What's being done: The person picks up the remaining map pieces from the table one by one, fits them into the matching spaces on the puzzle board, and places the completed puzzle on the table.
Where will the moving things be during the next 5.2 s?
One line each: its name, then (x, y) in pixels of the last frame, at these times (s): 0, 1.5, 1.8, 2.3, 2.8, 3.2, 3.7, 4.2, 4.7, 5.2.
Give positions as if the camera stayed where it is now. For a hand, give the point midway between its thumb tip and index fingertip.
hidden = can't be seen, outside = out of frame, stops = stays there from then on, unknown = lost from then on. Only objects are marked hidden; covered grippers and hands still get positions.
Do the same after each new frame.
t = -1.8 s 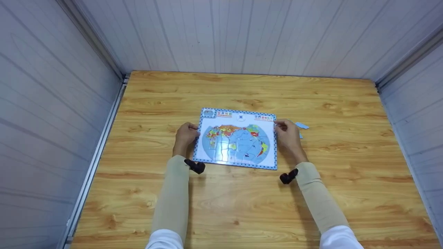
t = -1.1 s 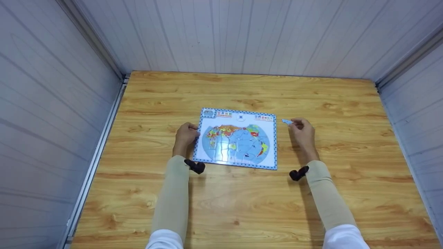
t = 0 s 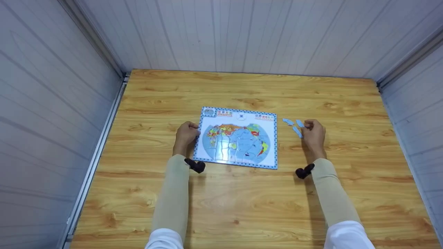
light blue puzzle piece: (300, 124) (295, 120) (290, 120) (283, 118) (274, 118) (266, 118) (259, 119) (252, 121) (246, 121) (244, 123)
right hand: (302, 123) (296, 121) (292, 120) (284, 119) (276, 118) (267, 118) (260, 119) (253, 120) (248, 120) (246, 120)

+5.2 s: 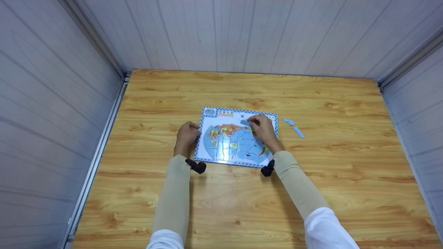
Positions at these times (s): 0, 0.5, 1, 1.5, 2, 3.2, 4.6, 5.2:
right hand: (247, 120) (245, 119) (244, 120) (247, 121) (250, 121) (271, 118) (295, 125) (297, 129)

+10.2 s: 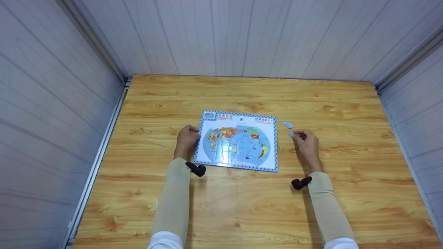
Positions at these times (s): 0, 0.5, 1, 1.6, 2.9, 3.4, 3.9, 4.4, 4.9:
long light blue puzzle piece: (293, 136) (292, 135) (288, 131) (278, 126) (251, 121) (244, 121) (236, 121) (233, 123) (231, 124)
right hand: (291, 132) (291, 130) (286, 126) (277, 120) (250, 114) (243, 115) (234, 116) (231, 118) (229, 119)

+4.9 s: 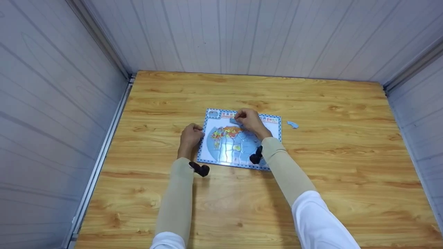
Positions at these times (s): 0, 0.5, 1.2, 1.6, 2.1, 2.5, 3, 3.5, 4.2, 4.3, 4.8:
right hand: (234, 118) (233, 118) (234, 118) (233, 119) (236, 120) (237, 120) (245, 114) (258, 111) (278, 112) (281, 112) (291, 115)

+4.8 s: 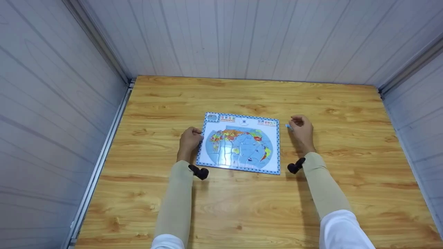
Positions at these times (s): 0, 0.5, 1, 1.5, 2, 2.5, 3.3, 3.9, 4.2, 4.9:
small light blue puzzle piece: (289, 127) (289, 127) (290, 127) (291, 127) (292, 127) (289, 126) (270, 121) (255, 119) (247, 120) (234, 123)
right hand: (289, 118) (291, 122) (291, 127) (291, 127) (292, 127) (291, 122) (272, 116) (257, 116) (249, 117) (234, 119)

